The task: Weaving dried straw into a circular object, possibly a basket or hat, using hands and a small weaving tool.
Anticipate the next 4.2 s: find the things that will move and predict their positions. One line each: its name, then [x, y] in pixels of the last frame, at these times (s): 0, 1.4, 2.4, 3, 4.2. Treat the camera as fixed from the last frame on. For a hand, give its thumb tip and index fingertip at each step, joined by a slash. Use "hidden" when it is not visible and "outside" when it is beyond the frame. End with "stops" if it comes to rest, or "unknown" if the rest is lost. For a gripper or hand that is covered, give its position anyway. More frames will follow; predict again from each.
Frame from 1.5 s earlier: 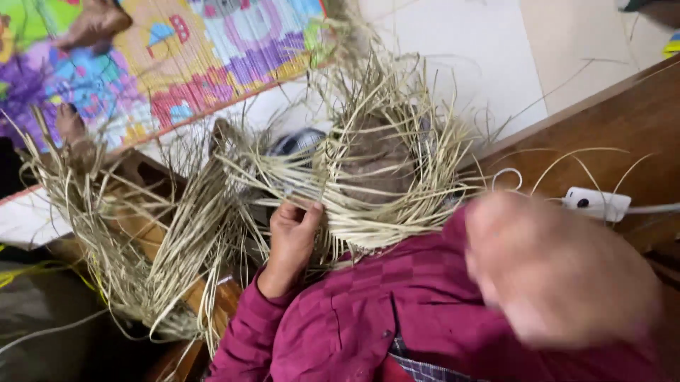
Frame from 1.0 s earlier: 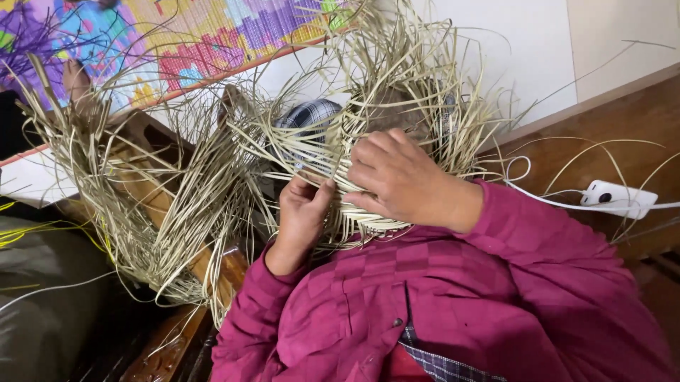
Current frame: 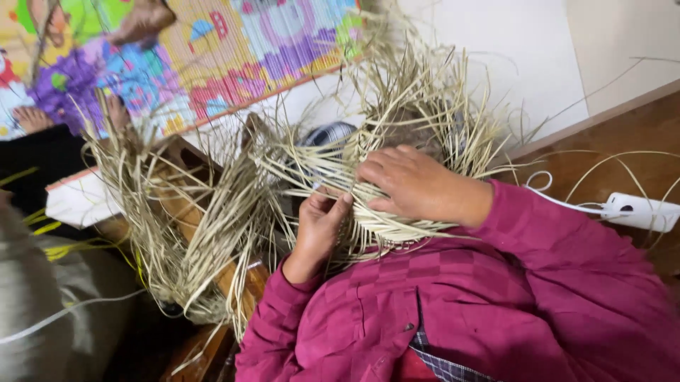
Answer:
partly woven straw basket on a round form: [402, 175] [406, 174] [409, 170] [409, 161] [411, 164]
right hand: [369, 201]/[364, 175] [350, 196]/[348, 186] [351, 201]/[359, 199] [322, 178]/[327, 177] [369, 230]/[379, 221]

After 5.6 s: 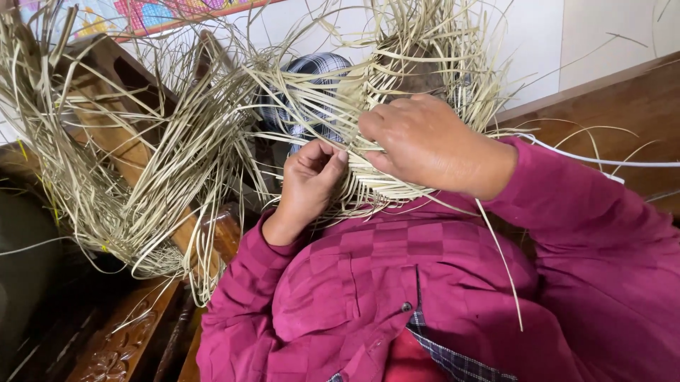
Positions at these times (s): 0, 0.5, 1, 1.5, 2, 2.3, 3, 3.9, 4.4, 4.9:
partly woven straw basket on a round form: [409, 117] [402, 117] [402, 112] [398, 115] [403, 120] [404, 116] [399, 120] [400, 118] [401, 120] [407, 143]
left hand: [348, 156]/[347, 160] [347, 154]/[348, 158] [346, 154]/[345, 159] [343, 153]/[344, 157] [339, 155]/[342, 158] [342, 157]/[346, 158] [348, 157]/[348, 152] [344, 147]/[347, 151] [345, 146]/[344, 151] [346, 142]/[339, 133]
right hand: [372, 151]/[379, 138] [379, 147]/[383, 135] [369, 155]/[382, 130] [339, 151]/[340, 146] [342, 153]/[344, 150] [352, 157]/[352, 154] [355, 145]/[351, 147] [346, 153]/[355, 153] [347, 149]/[360, 140] [205, 122]/[174, 87]

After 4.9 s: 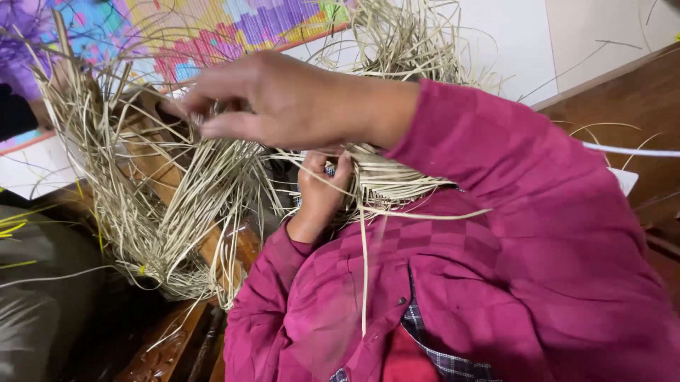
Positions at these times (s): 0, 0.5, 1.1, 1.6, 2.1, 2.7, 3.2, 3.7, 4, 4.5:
partly woven straw basket on a round form: [402, 154] [400, 133] [399, 129] [395, 132] [399, 136] [399, 127] [395, 128] [392, 129] [397, 126] [390, 125]
left hand: [346, 157]/[339, 150] [349, 156]/[338, 153] [334, 152]/[330, 154] [337, 148]/[331, 151] [341, 149]/[336, 147] [334, 142]/[327, 151] [331, 143]/[325, 146] [281, 126]/[280, 128] [325, 148]/[321, 144] [330, 132]/[331, 148]
right hand: [219, 138]/[195, 110] [361, 184]/[354, 174] [364, 155]/[342, 149] [409, 182]/[392, 185] [487, 169]/[474, 168] [349, 155]/[355, 126] [358, 162]/[362, 129] [358, 161]/[360, 133] [358, 164]/[363, 125] [358, 172]/[371, 121]

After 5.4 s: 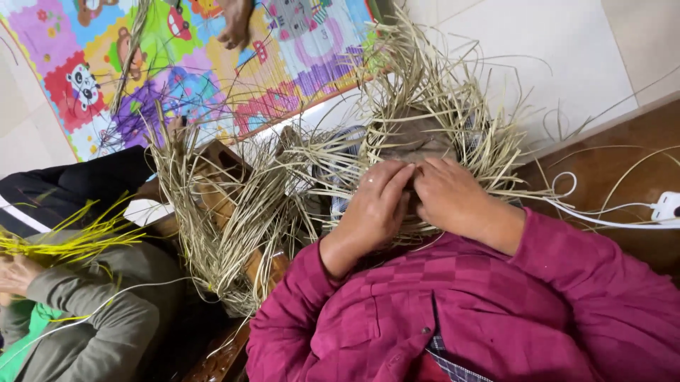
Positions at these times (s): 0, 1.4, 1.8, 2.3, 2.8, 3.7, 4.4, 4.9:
partly woven straw basket on a round form: [412, 164] [426, 151] [443, 144] [443, 137] [439, 131] [439, 134] [436, 152] [436, 152]
left hand: [407, 191]/[413, 163] [484, 215]/[496, 140] [487, 173]/[487, 175] [488, 150]/[484, 152] [496, 144]/[493, 155] [498, 192]/[498, 186] [318, 208]/[324, 198] [351, 178]/[355, 176]
right hand: [422, 206]/[421, 183] [558, 148]/[558, 150] [535, 157]/[540, 156] [597, 98]/[590, 83] [531, 125]/[529, 123] unknown

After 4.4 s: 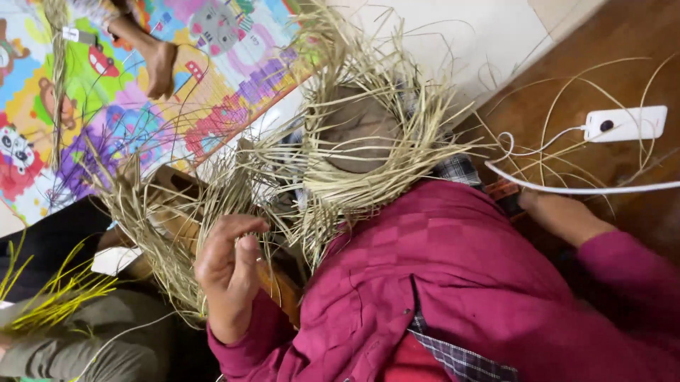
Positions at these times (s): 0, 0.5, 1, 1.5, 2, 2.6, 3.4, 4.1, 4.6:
partly woven straw basket on a round form: [361, 149] [361, 149] [366, 148] [346, 149] [338, 151] [347, 156] [352, 133] [348, 142] [353, 145]
left hand: [259, 235]/[264, 223] [304, 190]/[308, 187] [313, 159]/[319, 174] [302, 159]/[306, 172] [316, 163]/[316, 177] [319, 163]/[319, 176] [324, 147]/[318, 151] [326, 146]/[321, 144] [333, 154]/[329, 154]
right hand: [527, 202]/[524, 199] [567, 231]/[570, 238] [421, 222]/[404, 222] [332, 181]/[328, 176] [320, 167]/[313, 139] [338, 178]/[336, 149] [344, 171]/[335, 157] [319, 146]/[326, 138] [321, 126]/[318, 138]

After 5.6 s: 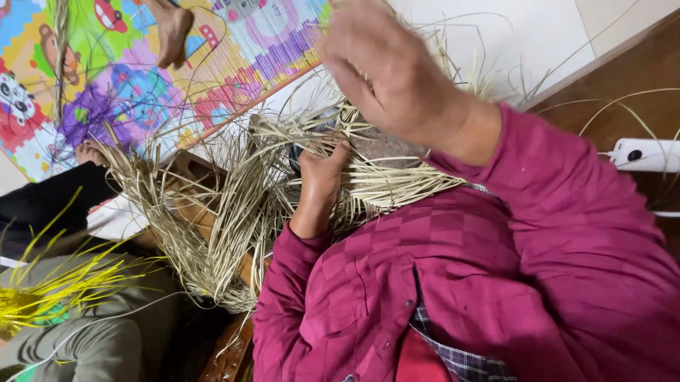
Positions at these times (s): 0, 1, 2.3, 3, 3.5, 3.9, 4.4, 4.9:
partly woven straw basket on a round form: [388, 161] [389, 152] [392, 144] [387, 147] [384, 145] [384, 146] [382, 147] [388, 147]
left hand: [352, 133]/[346, 142] [348, 142]/[346, 144] [345, 171]/[343, 179] [341, 174]/[341, 173] [343, 174]/[343, 174] [342, 175]/[344, 175] [343, 174]/[344, 174] [344, 167]/[344, 174]

